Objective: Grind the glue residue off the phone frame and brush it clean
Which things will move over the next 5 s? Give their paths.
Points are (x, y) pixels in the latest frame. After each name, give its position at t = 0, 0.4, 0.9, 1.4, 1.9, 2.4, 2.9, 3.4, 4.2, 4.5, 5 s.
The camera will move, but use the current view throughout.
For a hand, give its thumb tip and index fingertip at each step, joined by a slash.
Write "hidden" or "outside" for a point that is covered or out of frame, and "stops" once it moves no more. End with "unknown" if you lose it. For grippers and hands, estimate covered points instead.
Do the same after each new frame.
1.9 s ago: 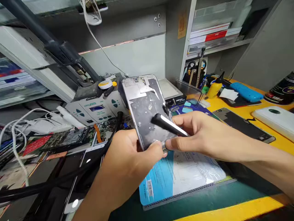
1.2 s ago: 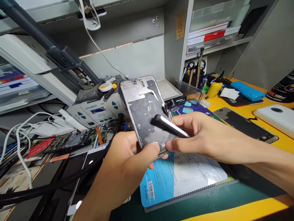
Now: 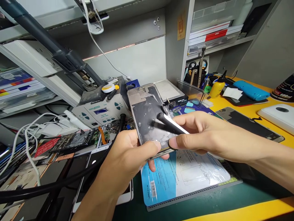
phone frame: (150, 120) (155, 125) (155, 127) (154, 127) (145, 113) (144, 112) (145, 112) (159, 134) (169, 160) (171, 165) (172, 163)
white-handled brush: (180, 131) (182, 128) (181, 126) (181, 126) (186, 125) (187, 126) (187, 126) (183, 118) (174, 119) (168, 122) (168, 122)
gray rotary grinder pen: (244, 169) (244, 169) (244, 169) (244, 169) (244, 169) (244, 169) (244, 169) (244, 169) (244, 169) (244, 169) (287, 191)
left hand: (164, 145)/(167, 152) (159, 141)/(164, 152) (155, 137)/(163, 157) (155, 138)/(159, 157) (162, 144)/(160, 158) (161, 144)/(158, 160) (161, 143)/(159, 157) (136, 142)/(128, 146) (159, 168)/(159, 143) (164, 172)/(163, 144) (166, 174)/(163, 144)
right hand: (168, 147)/(162, 154) (169, 139)/(190, 141) (171, 137)/(190, 142) (171, 137)/(191, 136) (174, 146)/(187, 140) (173, 145)/(186, 144) (171, 141)/(185, 144) (186, 133)/(200, 132) (176, 124)/(175, 121) (175, 109)/(171, 103) (223, 145)/(214, 128)

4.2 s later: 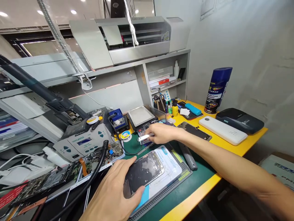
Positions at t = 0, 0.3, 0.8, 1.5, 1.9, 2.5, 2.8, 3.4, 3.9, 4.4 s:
gray rotary grinder pen: (187, 156) (187, 156) (186, 155) (157, 134) (135, 139) (138, 141) (137, 140) (136, 142) stops
left hand: (137, 181)/(135, 158) (139, 182)/(138, 159) (141, 182)/(139, 159) (141, 184)/(143, 167) (159, 197)/(156, 170) (157, 190)/(155, 169) (156, 189)/(156, 170) (156, 188)/(157, 169) (154, 192)/(156, 171) (157, 189)/(157, 168)
right hand: (148, 140)/(148, 138) (145, 129)/(143, 125) (178, 149)/(174, 138) (151, 133)/(157, 136) (133, 131)/(146, 143) (130, 144)/(149, 147) (134, 142)/(147, 148) (135, 144)/(147, 149) (135, 148)/(147, 150) (135, 149)/(146, 151)

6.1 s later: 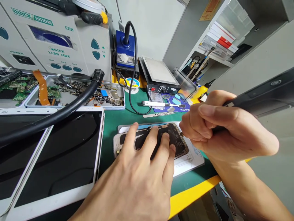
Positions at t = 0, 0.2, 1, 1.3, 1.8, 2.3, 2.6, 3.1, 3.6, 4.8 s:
left hand: (170, 172)/(178, 148) (168, 171)/(175, 148) (168, 173)/(173, 147) (168, 174)/(173, 147) (165, 172)/(171, 148) (168, 172)/(174, 147) (167, 172)/(172, 147) (168, 170)/(173, 146) (166, 167)/(171, 144) (167, 171)/(173, 148)

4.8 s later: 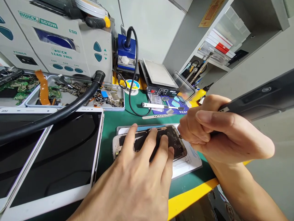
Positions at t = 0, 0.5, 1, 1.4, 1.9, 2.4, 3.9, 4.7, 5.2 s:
gray rotary grinder pen: (242, 107) (241, 106) (241, 106) (243, 109) (245, 111) (243, 109) (247, 112) stops
left hand: (166, 174)/(172, 151) (167, 175)/(172, 149) (169, 175)/(178, 151) (167, 175)/(173, 150) (168, 176)/(172, 150) (170, 180)/(173, 150) (168, 175)/(176, 152) (168, 174)/(172, 149) (168, 180)/(171, 154)

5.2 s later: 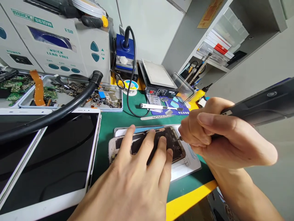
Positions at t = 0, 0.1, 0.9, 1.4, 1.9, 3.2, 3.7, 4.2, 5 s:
gray rotary grinder pen: (243, 111) (243, 111) (241, 109) (241, 109) (239, 107) (241, 103) (240, 103) (239, 104) (238, 107)
left hand: (165, 183)/(168, 156) (168, 183)/(170, 154) (165, 176)/(169, 152) (166, 178)/(171, 154) (165, 181)/(169, 155) (169, 177)/(175, 154) (165, 180)/(169, 154) (164, 178)/(169, 153) (168, 177)/(174, 153)
right hand: (193, 118)/(220, 132) (197, 118)/(224, 133) (195, 117)/(223, 132) (197, 113)/(222, 130) (197, 112)/(222, 130) (193, 111)/(221, 126) (195, 114)/(223, 129) (192, 116)/(222, 130) (190, 119)/(221, 131)

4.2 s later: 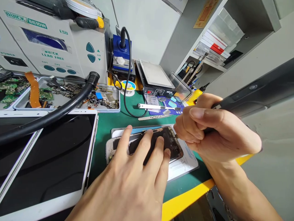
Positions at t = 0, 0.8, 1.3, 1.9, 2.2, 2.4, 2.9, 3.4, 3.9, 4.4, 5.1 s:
gray rotary grinder pen: (234, 104) (233, 107) (233, 106) (239, 111) (241, 110) (240, 109) (241, 112) (241, 114) (240, 110) (239, 110) (237, 113)
left hand: (162, 178)/(168, 153) (166, 177)/(172, 153) (162, 176)/(167, 151) (166, 177)/(174, 153) (163, 176)/(171, 153) (163, 179)/(169, 152) (164, 180)/(169, 153) (162, 180)/(169, 152) (161, 177)/(171, 152) (163, 176)/(168, 150) (163, 181)/(171, 151)
right hand: (189, 116)/(218, 130) (186, 119)/(217, 131) (185, 119)/(214, 129) (189, 121)/(217, 133) (191, 120)/(218, 132) (192, 121)/(219, 132) (194, 123)/(218, 134) (190, 123)/(220, 137) (189, 119)/(219, 135) (188, 120)/(217, 134) (183, 122)/(217, 136)

